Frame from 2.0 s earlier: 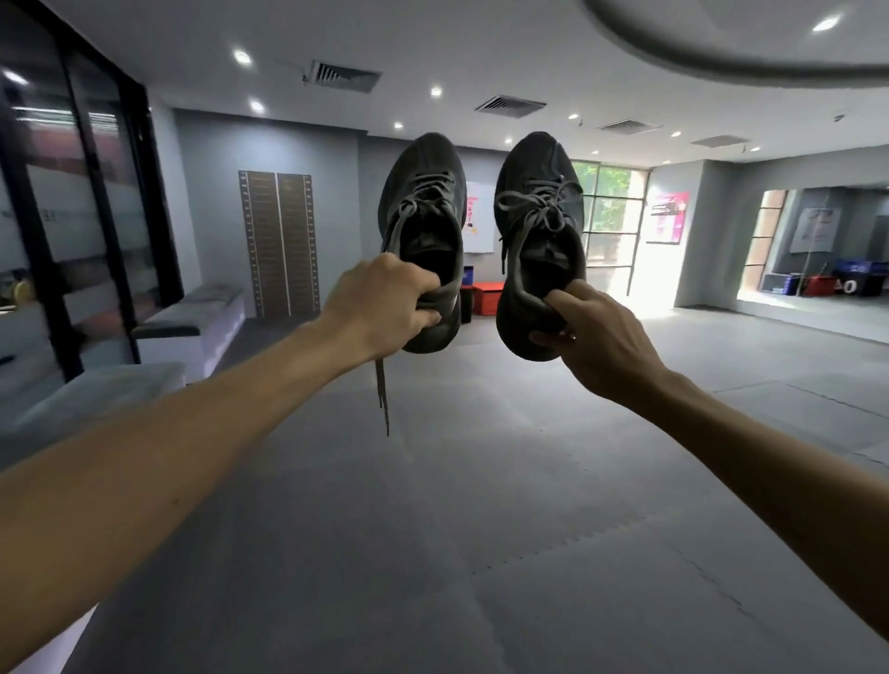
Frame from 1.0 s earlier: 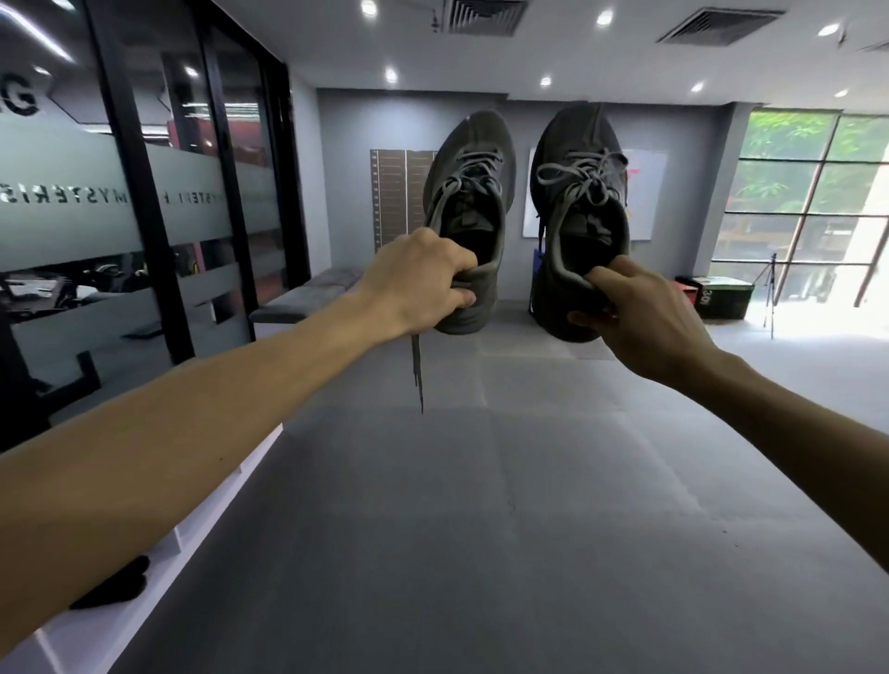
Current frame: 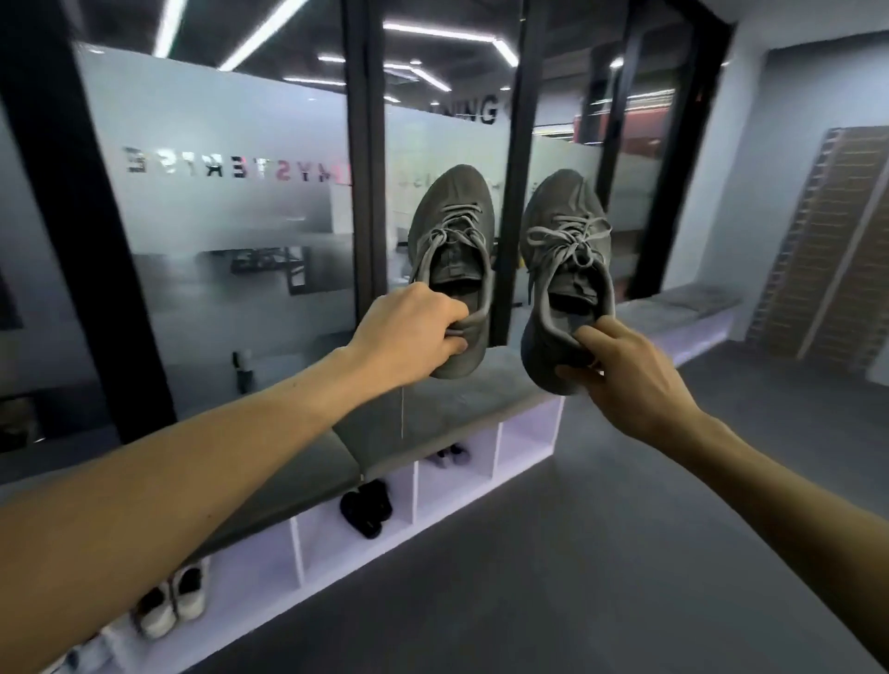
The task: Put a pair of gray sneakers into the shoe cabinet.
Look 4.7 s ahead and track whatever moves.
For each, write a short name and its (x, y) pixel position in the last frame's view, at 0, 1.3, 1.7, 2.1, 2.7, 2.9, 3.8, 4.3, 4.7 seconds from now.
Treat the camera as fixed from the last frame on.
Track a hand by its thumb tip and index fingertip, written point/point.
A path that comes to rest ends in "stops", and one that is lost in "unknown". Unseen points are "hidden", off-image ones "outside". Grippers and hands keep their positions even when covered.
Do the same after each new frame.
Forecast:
gray sneaker with loose laces: (453, 267) (222, 580) (240, 639) (240, 623) (230, 571) (226, 571) (224, 562) (230, 568) (230, 568)
gray sneaker with tied laces: (565, 278) (282, 545) (281, 606) (275, 596) (259, 557) (254, 556) (252, 549) (260, 554) (260, 554)
left hand: (462, 340)/(444, 339) (239, 611)/(223, 621) (253, 661)/(242, 668) (250, 645)/(243, 650) (236, 593)/(232, 597) (233, 590)/(232, 591) (244, 579)/(233, 566) (249, 581)/(237, 568) (256, 577)/(241, 566)
right hand: (558, 365)/(574, 355) (295, 588)/(304, 582) (293, 642)/(301, 636) (284, 628)/(291, 622) (263, 578)/(261, 572) (259, 576)/(256, 569) (254, 568)/(254, 551) stops

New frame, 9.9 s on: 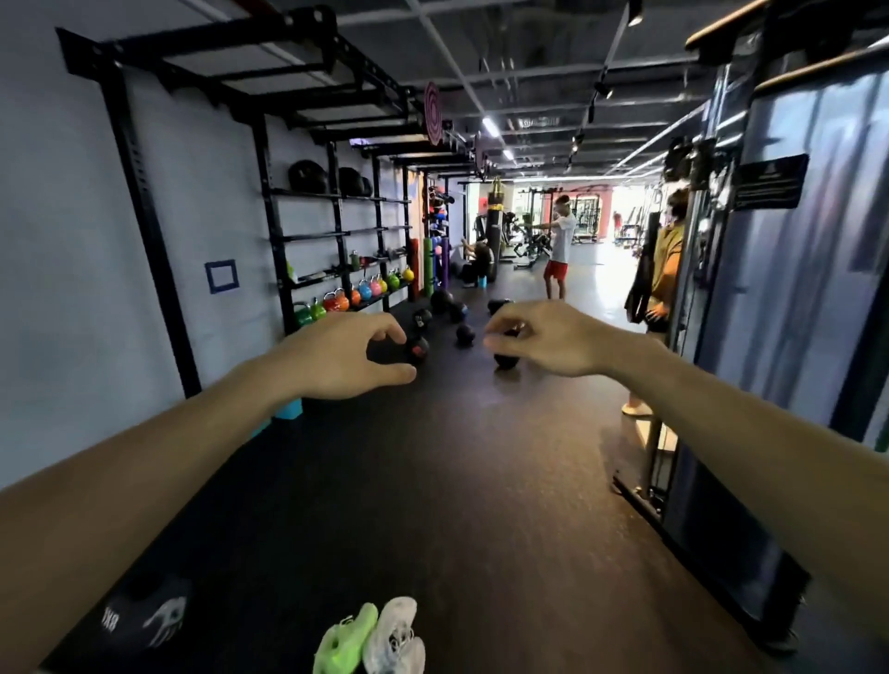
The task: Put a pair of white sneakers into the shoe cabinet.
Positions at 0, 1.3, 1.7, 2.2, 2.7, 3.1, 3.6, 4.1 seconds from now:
white sneaker with loose lace: (390, 632) (390, 632) (390, 632) (390, 632) (391, 634) (401, 623) (416, 491) (422, 355)
white sneaker with tied laces: (408, 659) (408, 659) (408, 659) (408, 659) outside (427, 673) (456, 522) (464, 374)
left hand: (419, 371)/(409, 339) (399, 466)/(401, 457) (393, 584)/(397, 573) (384, 667)/(391, 648) (380, 664)/(381, 644) (384, 650)/(377, 636) (406, 515)/(397, 508) (409, 374)/(400, 368)
right hand: (483, 339)/(484, 336) (412, 451)/(415, 449) (401, 569)/(403, 564) (386, 670)/(387, 669) outside outside (430, 543)/(438, 523) (443, 397)/(449, 380)

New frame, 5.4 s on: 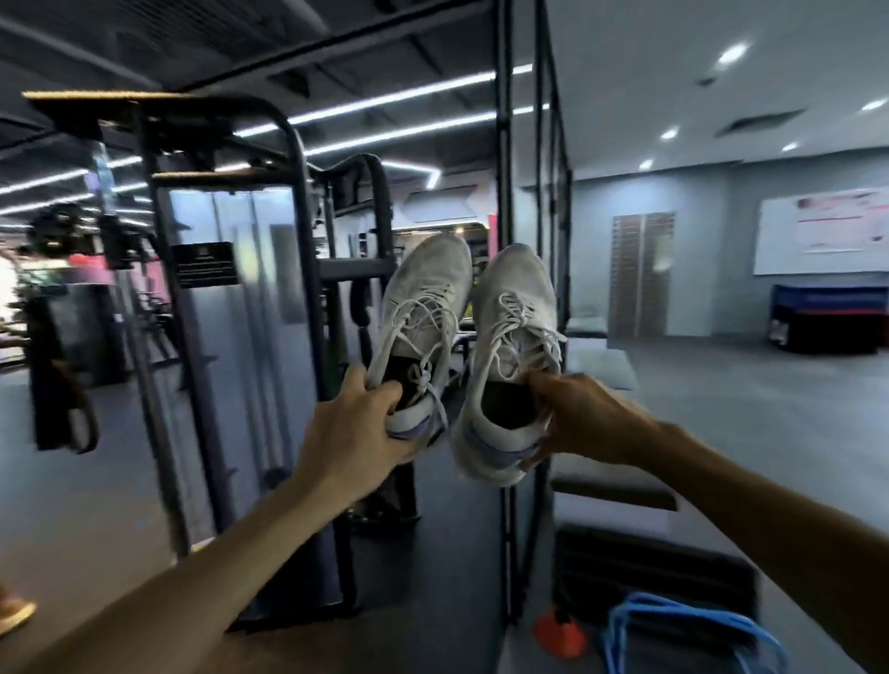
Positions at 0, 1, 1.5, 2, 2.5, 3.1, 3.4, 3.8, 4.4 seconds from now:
white sneaker with loose lace: (421, 338) outside outside outside outside outside outside outside (836, 263)
white sneaker with tied laces: (508, 364) outside outside outside outside outside outside outside (858, 261)
left hand: (435, 430)/(394, 419) outside outside outside outside outside outside outside (847, 275)/(840, 274)
right hand: (523, 466)/(516, 407) outside outside outside outside outside outside outside (866, 277)/(863, 269)

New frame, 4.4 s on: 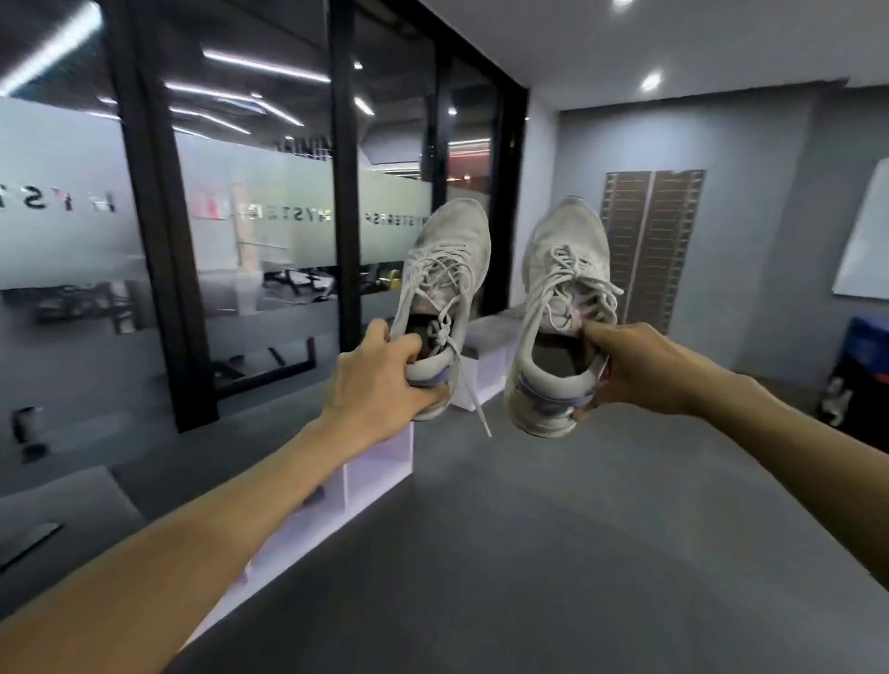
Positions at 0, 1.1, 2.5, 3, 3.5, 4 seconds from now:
white sneaker with loose lace: (440, 306) (294, 267) (109, 586) (114, 657) (113, 643) (105, 626)
white sneaker with tied laces: (561, 317) (341, 260) (162, 554) (177, 616) (163, 613) (146, 607)
left hand: (451, 385)/(412, 371) (303, 315)/(284, 315) (138, 620)/(116, 634) outside (138, 665)/outside (127, 647)/(113, 654)
right hand: (573, 413)/(578, 364) (362, 314)/(362, 286) (191, 588)/(188, 566) (201, 646)/(195, 626) (190, 638)/(184, 618) (169, 630)/(165, 613)

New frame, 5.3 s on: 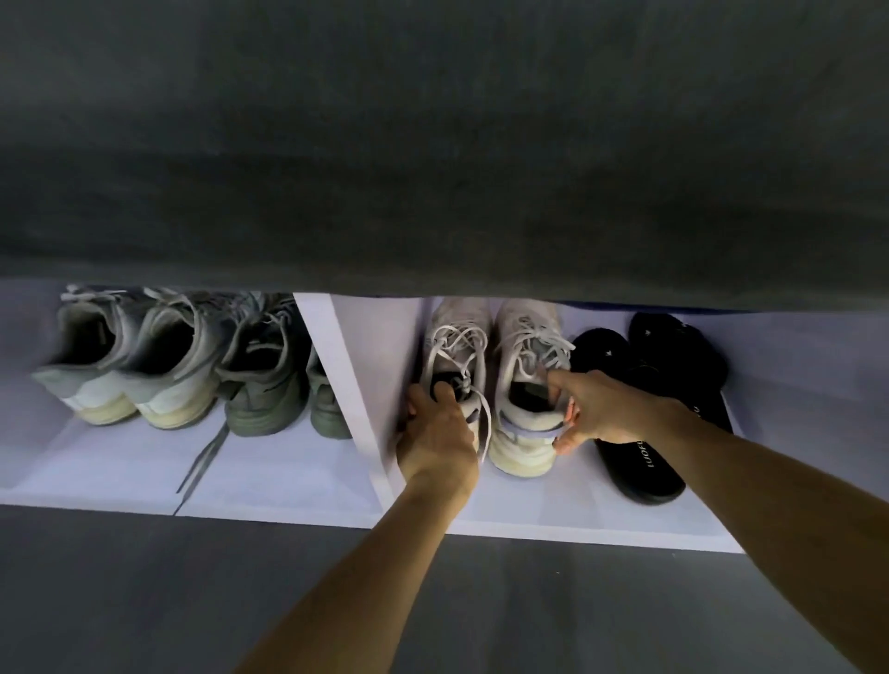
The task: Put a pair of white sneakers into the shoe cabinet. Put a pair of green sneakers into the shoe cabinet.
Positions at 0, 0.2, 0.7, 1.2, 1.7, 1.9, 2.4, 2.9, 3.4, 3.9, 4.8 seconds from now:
white sneaker with tied laces: (529, 385) (528, 380) (540, 404) (540, 404) (540, 404) (540, 404) (540, 404) (540, 404) hidden hidden hidden
left hand: (460, 422)/(440, 394) (481, 422)/(459, 374) (543, 467)/(507, 399) unknown
right hand: (564, 451)/(544, 399) (581, 410)/(543, 371) (573, 440)/(574, 390) unknown

